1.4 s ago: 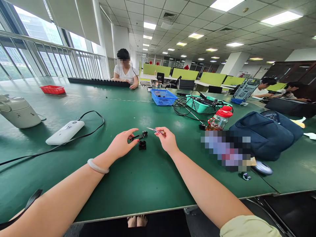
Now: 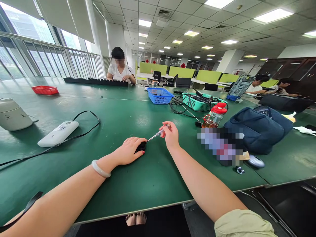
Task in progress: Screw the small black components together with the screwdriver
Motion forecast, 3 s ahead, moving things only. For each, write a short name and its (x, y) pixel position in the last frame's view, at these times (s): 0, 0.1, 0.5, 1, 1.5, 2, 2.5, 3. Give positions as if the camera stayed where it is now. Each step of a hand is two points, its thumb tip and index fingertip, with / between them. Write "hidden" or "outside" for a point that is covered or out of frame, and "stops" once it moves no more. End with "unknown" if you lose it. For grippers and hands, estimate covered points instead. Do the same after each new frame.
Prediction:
small black plastic component: (141, 146) (141, 146) (139, 145) (139, 143) (137, 146) (111, 155) (46, 156) (49, 151)
left hand: (144, 151)/(147, 143) (143, 151)/(147, 146) (144, 150)/(144, 147) (145, 147)/(145, 138) (143, 148)/(143, 145) (116, 155)/(116, 152) (56, 155)/(56, 151) (58, 148)/(58, 147)

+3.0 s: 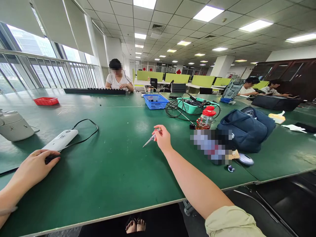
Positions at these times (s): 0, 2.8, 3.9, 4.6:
small black plastic component: (50, 159) (39, 163) (44, 158) (45, 160)
left hand: (59, 155)/(59, 154) (48, 157)/(50, 159) (41, 158)/(50, 151) (47, 158)/(52, 152)

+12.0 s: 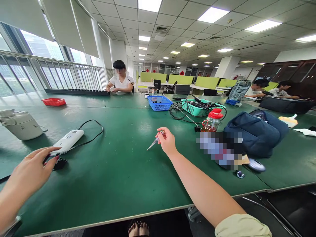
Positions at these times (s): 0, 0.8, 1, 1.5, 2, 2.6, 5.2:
small black plastic component: (49, 158) (61, 156) (63, 156) (65, 160) (63, 161) (60, 161) (55, 162)

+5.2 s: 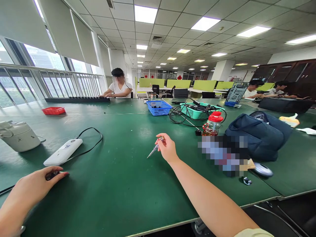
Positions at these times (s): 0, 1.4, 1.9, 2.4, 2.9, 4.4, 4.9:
small black plastic component: (52, 174) (138, 159) stops
left hand: (65, 170)/(61, 173) (141, 163)/(145, 153) (141, 161)/(144, 155) (141, 160)/(144, 155) (141, 160)/(144, 155) (141, 158)/(144, 153) (141, 159)/(143, 152)
right hand: (157, 140)/(156, 138) (151, 142)/(153, 143) (152, 140)/(158, 149) (153, 139)/(156, 150) (153, 139)/(157, 149) (148, 146)/(150, 152) (147, 147)/(151, 154)

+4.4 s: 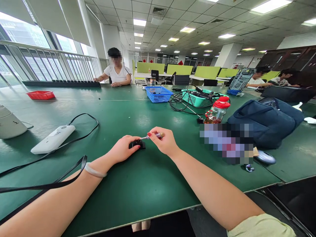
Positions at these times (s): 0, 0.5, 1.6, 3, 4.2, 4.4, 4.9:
clear-handled screwdriver: (154, 136) (152, 138) (151, 138) (147, 147) (153, 140) (139, 162) (140, 162)
right hand: (147, 132)/(150, 139) (146, 133)/(150, 141) (146, 133)/(150, 141) (139, 148)/(147, 152) (146, 132)/(155, 142) (132, 159)/(137, 160) (131, 159)/(137, 159)

